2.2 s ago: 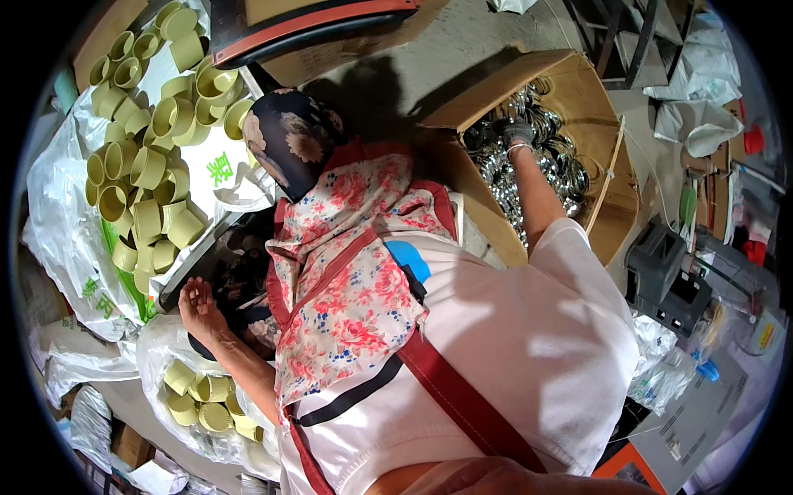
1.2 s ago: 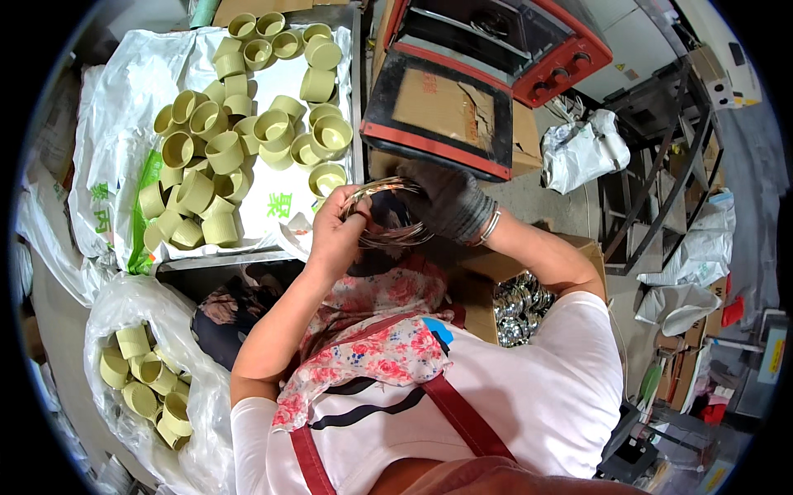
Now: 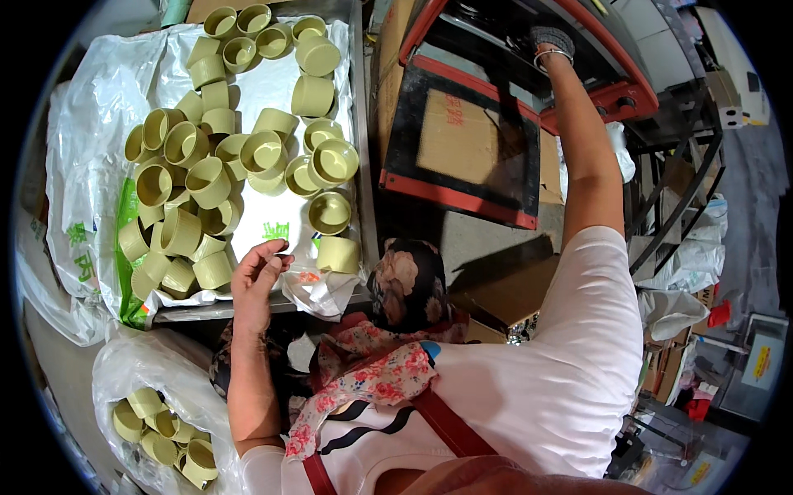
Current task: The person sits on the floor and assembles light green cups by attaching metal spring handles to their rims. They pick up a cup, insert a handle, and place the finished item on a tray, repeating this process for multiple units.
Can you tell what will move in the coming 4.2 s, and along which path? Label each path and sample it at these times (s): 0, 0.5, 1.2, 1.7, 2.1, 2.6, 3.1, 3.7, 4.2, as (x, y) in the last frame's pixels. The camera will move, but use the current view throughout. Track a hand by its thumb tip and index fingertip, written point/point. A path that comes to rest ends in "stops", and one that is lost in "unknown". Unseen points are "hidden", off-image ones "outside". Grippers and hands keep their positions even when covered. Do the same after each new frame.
bunch of metal rings: hidden hidden (232, 196) (243, 249) (299, 344) (313, 367) (310, 369) (293, 406) (275, 208)
light green cup: hidden hidden (212, 178) (272, 322) (337, 390) (340, 400) (325, 395) (341, 411) (207, 469)
metal rim ring: hidden hidden hidden hidden hidden (314, 423) (307, 420) (328, 452) (167, 468)
left hand: (277, 258)/(282, 244) (248, 257)/(250, 250) (272, 293)/(262, 282) (236, 309)/(209, 283) (318, 394)/(284, 367) (326, 428)/(318, 416) (301, 429)/(286, 407) (303, 422)/(305, 425) outside
right hand: (528, 30)/(534, 29) (503, 32)/(514, 25) (241, 222)/(236, 216) (268, 287)/(276, 278) (317, 377)/(318, 372) (335, 405)/(319, 397) (340, 394)/(333, 380) (317, 415)/(316, 414) (267, 226)/(266, 217)

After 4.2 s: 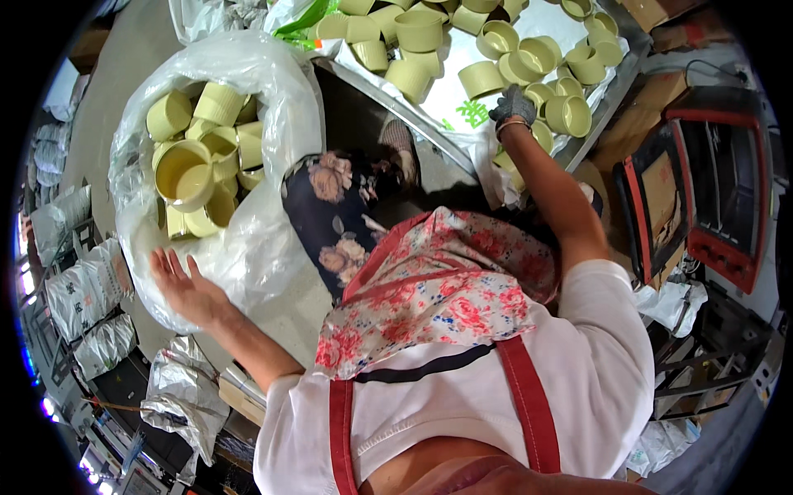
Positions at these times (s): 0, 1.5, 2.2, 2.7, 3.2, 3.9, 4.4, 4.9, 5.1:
bunch of metal rings: (512, 97) (462, 203) (495, 205) (481, 214) (444, 229) (439, 9) (449, 87) (468, 209) (478, 199)
light green cup: (481, 79) (430, 264) (425, 262) (420, 247) (424, 278) (228, 204) stops
light green cup: hidden hidden hidden hidden hidden (412, 29) (413, 147) (429, 267) (426, 261)
metal rim ring: hidden hidden (429, 251) (422, 248) (424, 290) (190, 185) hidden hidden hidden
left hand: (160, 268)/(156, 255) (448, 247)/(442, 208) (417, 261)/(419, 248) (393, 243)/(416, 231) (404, 250)/(402, 259) (165, 278)/(159, 263) (383, 170)/(379, 133) (444, 272)/(443, 242) (424, 274)/(428, 259)
right hand: (492, 99)/(497, 94) (462, 253)/(457, 245) (460, 246)/(447, 237) (462, 254)/(457, 247) (447, 248)/(438, 252) (405, 24)/(416, 26) (441, 122)/(431, 117) (453, 254)/(445, 244) (452, 257)/(443, 242)

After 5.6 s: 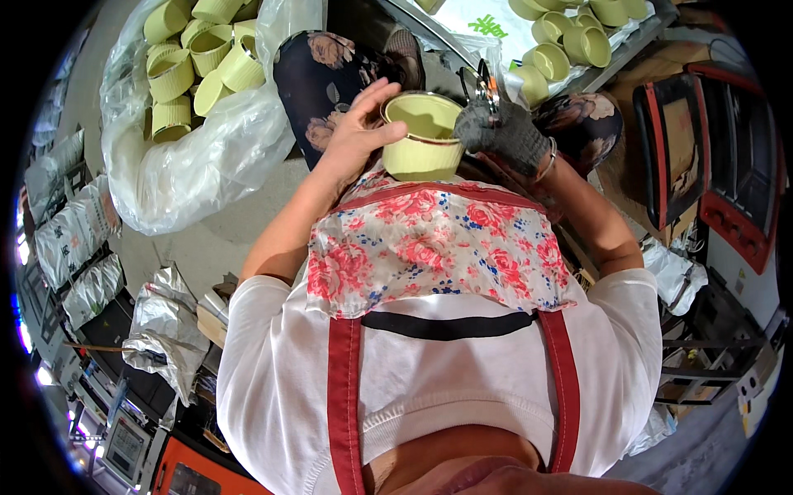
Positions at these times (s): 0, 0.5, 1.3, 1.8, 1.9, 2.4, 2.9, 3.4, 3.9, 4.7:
bunch of metal rings: (483, 90) (459, 90) outside outside outside (483, 71) (512, 87) (491, 88) (468, 105) (547, 51)
light green cup: (423, 136) (426, 159) (203, 87) stops
light green cup: outside outside outside outside outside (431, 130) (415, 155) (413, 143) (425, 166) (213, 25)
metal rim ring: (424, 116) (426, 154) (191, 80) hidden hidden hidden hidden hidden hidden hidden
metal rim ring: hidden hidden hidden hidden hidden hidden (412, 123) (416, 121) (424, 169) (175, 34)
left hand: (400, 123)/(407, 107) (407, 110)/(408, 119) (153, 131)/(150, 124) (270, 15)/outside outside (439, 121)/(430, 104) (394, 145)/(392, 128) (384, 117)/(391, 99) (401, 113)/(403, 120) (166, 122)/(163, 113)
right hand: (468, 140)/(460, 131) (457, 132)/(443, 119) outside outside outside (467, 131)/(461, 122) (457, 132)/(438, 122) (461, 139)/(453, 127) (455, 134)/(446, 131) (533, 46)/(541, 48)

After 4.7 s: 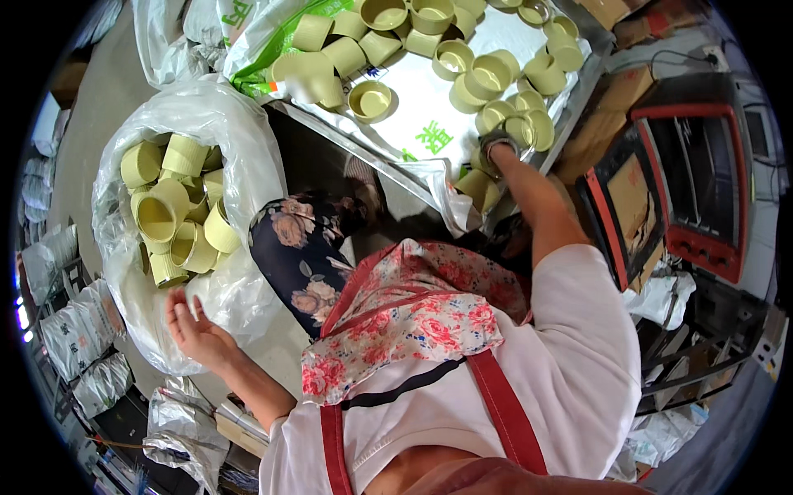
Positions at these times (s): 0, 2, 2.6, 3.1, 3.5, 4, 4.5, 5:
bunch of metal rings: (493, 139) (430, 245) (405, 270) (438, 163) (455, 149) (452, 174) (444, 224) (399, 265)
light green cup: (491, 156) (376, 296) (388, 318) (281, 276) (162, 263) stops
light green cup: (477, 189) (477, 189) (477, 189) (477, 189) (477, 189) (474, 183) (406, 315) (392, 327)
metal rim ring: hidden (368, 286) (383, 334) (279, 296) hidden hidden hidden hidden
left hand: (176, 307)/(169, 294) (344, 295)/(350, 273) (348, 304)/(351, 296) (229, 297)/(219, 282) (198, 295)/(193, 280) (251, 255)/(257, 242) (424, 297)/(421, 224) (394, 285)/(385, 254)
right hand: (478, 139)/(487, 136) (411, 291)/(400, 287) (399, 306)/(390, 299) (428, 189)/(427, 178) (465, 172)/(463, 166) (482, 200)/(483, 194) (440, 278)/(438, 269) (421, 298)/(415, 291)

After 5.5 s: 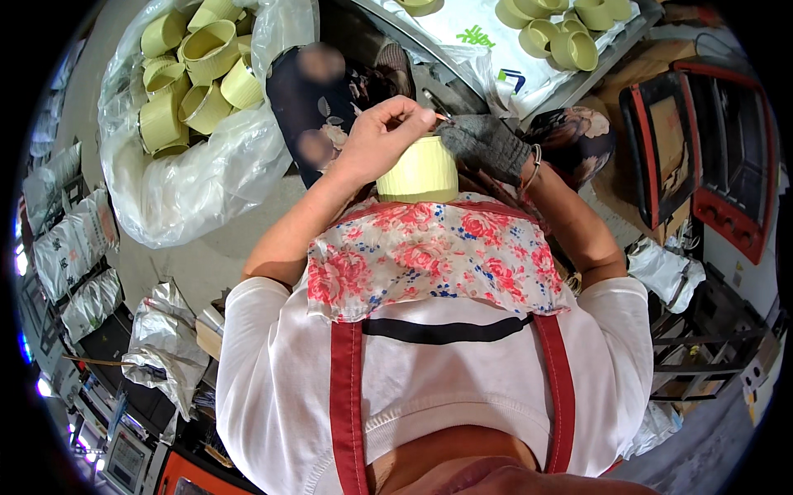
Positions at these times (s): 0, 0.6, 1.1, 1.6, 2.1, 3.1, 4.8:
bunch of metal rings: (437, 109) (474, 99) (484, 116) (427, 111) hidden hidden hidden
light green cup: (418, 171) (413, 165) (415, 161) (412, 189) (214, 95) stops
light green cup: (539, 38) (539, 38) (539, 38) (539, 38) (543, 41) (421, 168) (148, 111)
metal rim ring: (419, 121) (412, 137) (417, 156) (414, 188) (211, 91) (211, 91) hidden
metal rim ring: hidden hidden hidden hidden hidden (419, 136) (148, 111)
left hand: (431, 124)/(427, 124) (384, 139)/(390, 132) (378, 124)/(406, 121) (392, 125)/(404, 129) (178, 121)/(169, 114) (418, 143)/(423, 131) (128, 157)/(123, 154)
right hand: (451, 148)/(446, 143) (451, 142)/(438, 135) (453, 144)/(447, 130) (440, 141)/(438, 132) (530, 44)/(534, 48) (451, 151)/(438, 135) (496, 72)/(493, 75)

